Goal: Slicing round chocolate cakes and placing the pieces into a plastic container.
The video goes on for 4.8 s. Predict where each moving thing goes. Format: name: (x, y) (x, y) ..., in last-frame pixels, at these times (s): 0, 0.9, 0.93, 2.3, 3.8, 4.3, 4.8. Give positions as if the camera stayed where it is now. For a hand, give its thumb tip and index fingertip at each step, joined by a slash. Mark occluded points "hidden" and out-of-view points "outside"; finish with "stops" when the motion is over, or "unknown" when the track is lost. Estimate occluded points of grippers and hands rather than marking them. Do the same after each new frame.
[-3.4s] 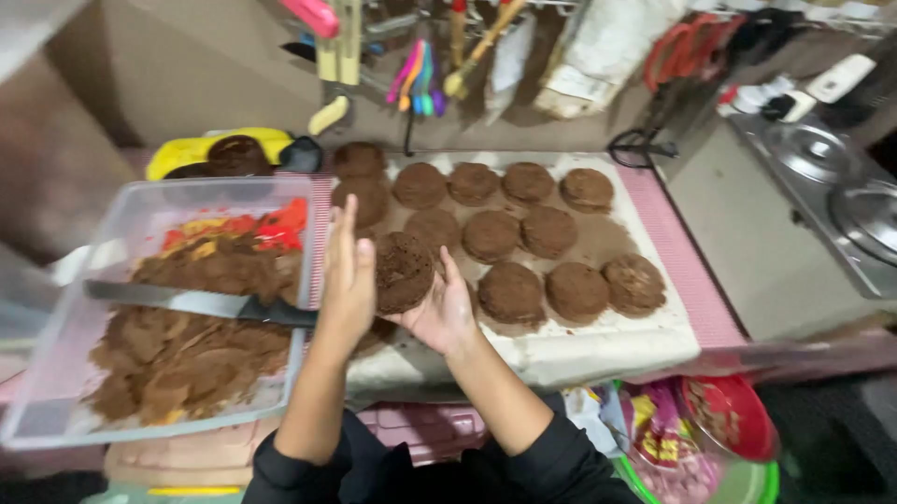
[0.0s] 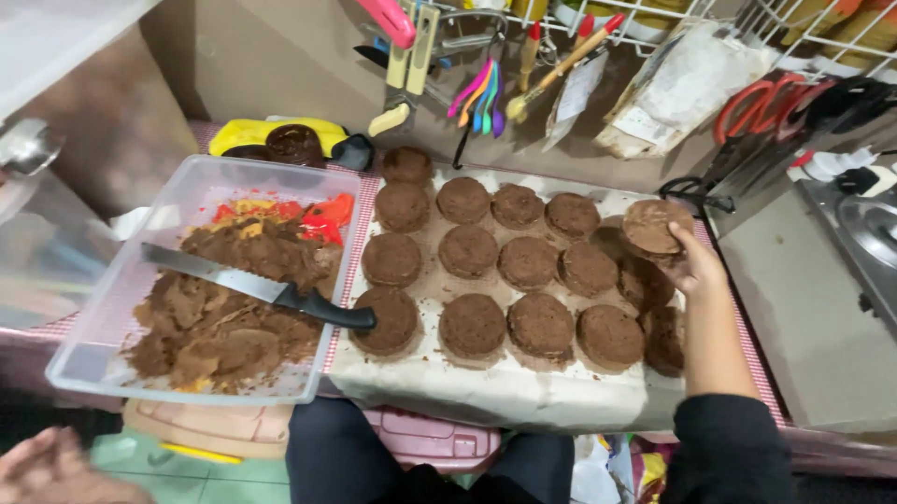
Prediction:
round chocolate cake with lighter crust: (656, 228) (176, 295) (179, 295) (160, 307) (196, 296) (202, 291) (214, 291)
long serrated knife with black handle: (259, 287) (259, 287) (259, 287) (231, 326) (226, 350) (225, 340) (229, 326)
left hand: outside/(48, 446) (112, 324)/(149, 285) (111, 329)/(147, 289) (105, 335)/(161, 301) (132, 334)/(170, 286) (140, 319)/(178, 276) (168, 321)/(202, 289)
right hand: (667, 222)/(669, 225) (193, 263)/(217, 239) (203, 261)/(230, 234) (353, 343)/(375, 341) (288, 359)/(334, 329) (287, 349)/(332, 321) (289, 338)/(337, 316)

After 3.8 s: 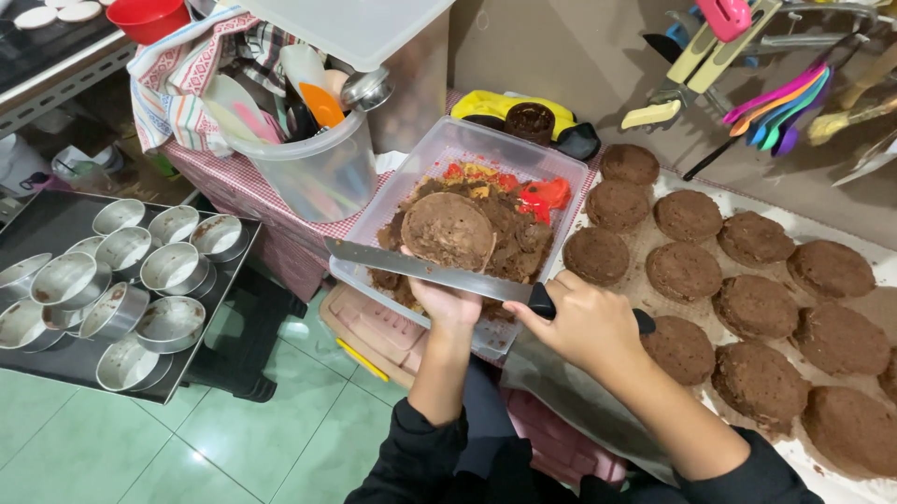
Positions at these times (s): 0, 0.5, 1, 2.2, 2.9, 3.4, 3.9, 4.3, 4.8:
round chocolate cake with lighter crust: (447, 234) (456, 231) (450, 234) (437, 231) (428, 233) (431, 234) (431, 235) (439, 233) (427, 235)
long serrated knife with black handle: (491, 286) (491, 278) (498, 267) (486, 280) (498, 249) (532, 303) (520, 297) (515, 288) (531, 297)
left hand: (398, 249)/(425, 220) (408, 239)/(435, 214) (412, 247)/(435, 229) (391, 233)/(424, 221) (380, 239)/(417, 216) (381, 228)/(427, 212) (384, 230)/(431, 215) (393, 233)/(435, 218) (379, 235)/(417, 215)
right hand: (515, 311)/(551, 299) (513, 302)/(551, 291) (519, 293)/(558, 289) (505, 307)/(544, 295) (549, 281)/(573, 306) (555, 328)/(592, 326) (542, 320)/(579, 315) (537, 314)/(577, 311) (547, 319)/(587, 323)

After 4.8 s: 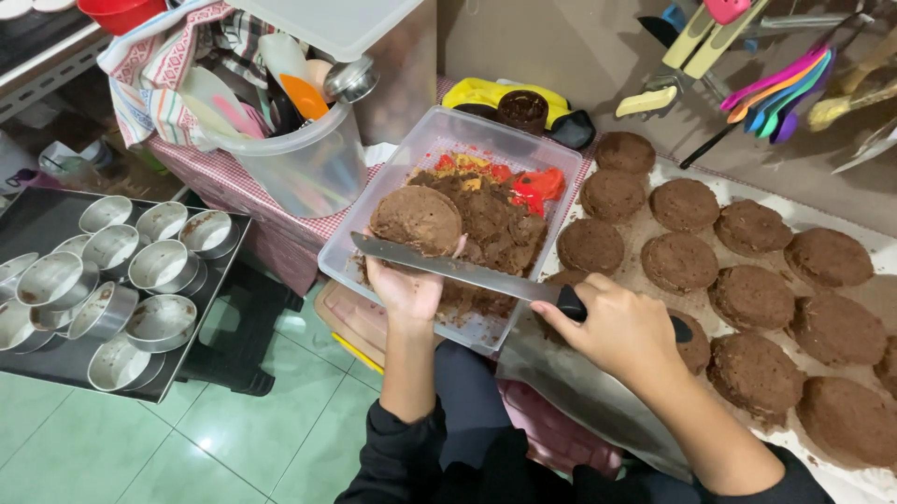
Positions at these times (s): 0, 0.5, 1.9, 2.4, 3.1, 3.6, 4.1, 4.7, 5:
round chocolate cake with lighter crust: (416, 225) (425, 228) (449, 226) (457, 235) (452, 223) (449, 239) (442, 239) (440, 236) (435, 235)
long serrated knife with black handle: (521, 287) (512, 271) (502, 261) (499, 174) (507, 181) (533, 297) (542, 292) (550, 288) (550, 288)
left hand: (367, 227)/(406, 206) (379, 228)/(411, 207) (400, 217)/(452, 221) (417, 221)/(447, 211) (400, 227)/(429, 201) (402, 219)/(446, 208) (391, 221)/(448, 216) stops
right hand: (539, 309)/(580, 312) (533, 293)/(572, 294) (539, 283)/(571, 287) (498, 242)/(512, 253) (490, 248)/(498, 262) (560, 308)/(592, 291) (573, 312)/(604, 285) (578, 309)/(613, 287) (578, 308)/(613, 291)

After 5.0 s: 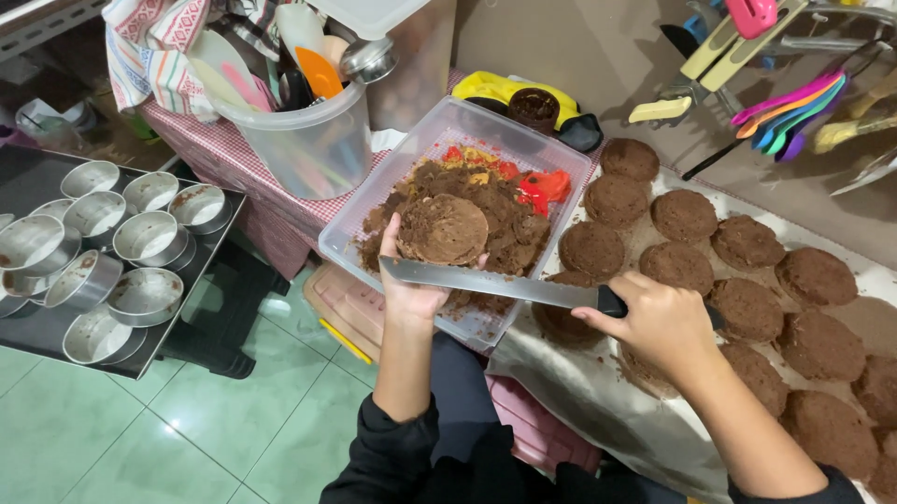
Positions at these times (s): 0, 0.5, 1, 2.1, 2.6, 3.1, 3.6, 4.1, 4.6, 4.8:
round chocolate cake with lighter crust: (442, 231) (441, 233) (440, 232) (437, 231) (428, 225) (429, 223) (430, 222) (423, 224) (415, 228) (404, 226)
long serrated knife with black handle: (551, 293) (549, 290) (558, 298) (563, 299) (567, 296) (553, 305) (543, 301) (542, 296) (527, 276) (553, 272)
left hand: (397, 212)/(448, 209) (397, 214)/(448, 213) (395, 213)/(446, 208) (389, 209)/(435, 204) (379, 212)/(416, 199) (364, 194)/(420, 186) (377, 209)/(415, 187) (372, 215)/(406, 196) (356, 228)/(378, 203) (349, 222)/(373, 201)
right hand: (578, 315)/(613, 299) (590, 307)/(623, 312) (583, 315)/(622, 314) (585, 316)/(625, 320) (586, 314)/(625, 325) (579, 328)/(614, 328) (566, 325)/(605, 325) (558, 323)/(601, 319) (545, 303)/(587, 304) (565, 293)/(601, 305)

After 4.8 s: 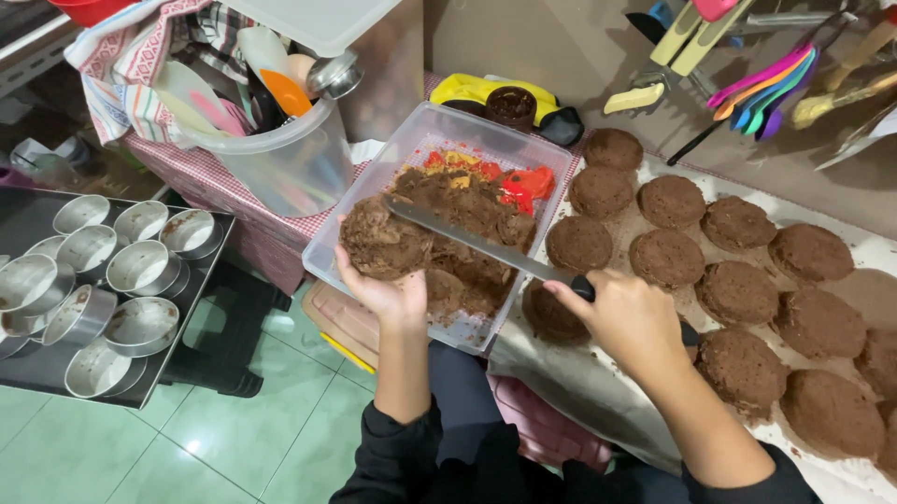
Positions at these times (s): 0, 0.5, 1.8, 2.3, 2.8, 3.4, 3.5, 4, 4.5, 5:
round chocolate cake with lighter crust: (387, 237) (405, 231) (429, 236) (426, 241) (431, 242) (422, 242) (421, 243) (413, 240) (399, 239) (400, 239)
long serrated knife with black handle: (541, 270) (512, 295) (526, 293) (529, 295) (517, 278) (542, 298) (541, 299) (523, 294) (557, 299) (554, 299)
left hand: (330, 238)/(355, 214) (357, 228)/(390, 213) (376, 232)/(427, 229) (371, 226)/(408, 245) (381, 236)/(430, 237) (372, 235)/(415, 227) (372, 235)/(414, 225) (361, 246)/(400, 223) (343, 239)/(396, 223) (356, 248)/(390, 221)
right hand: (554, 290)/(592, 299) (535, 321)/(575, 321) (558, 319)/(596, 305) (562, 321)/(600, 302) (551, 301)/(589, 291) (568, 316)/(605, 314) (568, 318)/(605, 317) (552, 317)/(590, 316) (581, 311)/(619, 322) (574, 316)/(617, 329)

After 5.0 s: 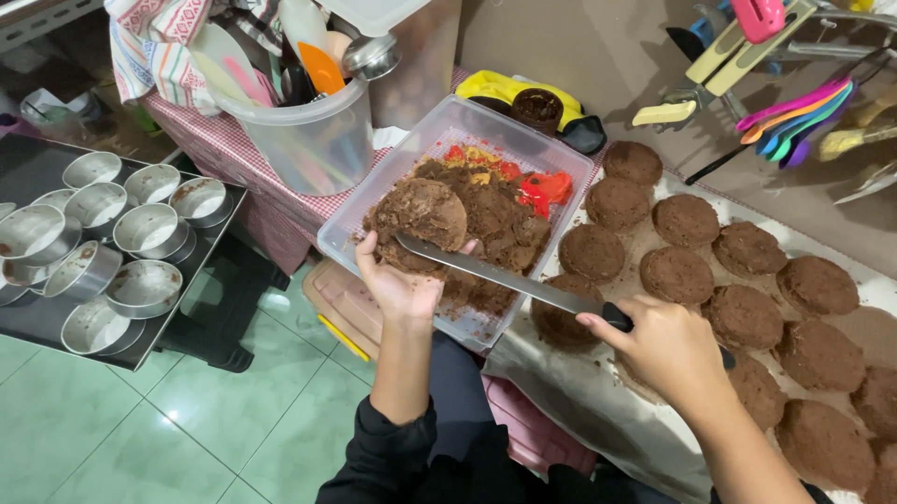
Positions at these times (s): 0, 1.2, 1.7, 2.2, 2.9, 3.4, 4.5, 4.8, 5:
round chocolate cake with lighter crust: (419, 224) (431, 220) (440, 221) (434, 221) (424, 220) stops
long serrated knife with black handle: (565, 300) (557, 272) (546, 247) (564, 222) (574, 295) (577, 290) (576, 271) stops
left hand: (376, 228)/(410, 206) (398, 217)/(425, 205) (405, 221)/(431, 212) (397, 216)/(427, 204) (387, 223)/(420, 207) (391, 229)/(414, 212) (395, 218)/(419, 206) stops
right hand: (584, 317)/(624, 335) (564, 295)/(610, 294) (558, 274)/(600, 278) (590, 238)/(599, 293) (589, 320)/(643, 329) (592, 316)/(633, 311) (594, 301)/(637, 293) (591, 295)/(635, 287) (589, 293)/(635, 288)

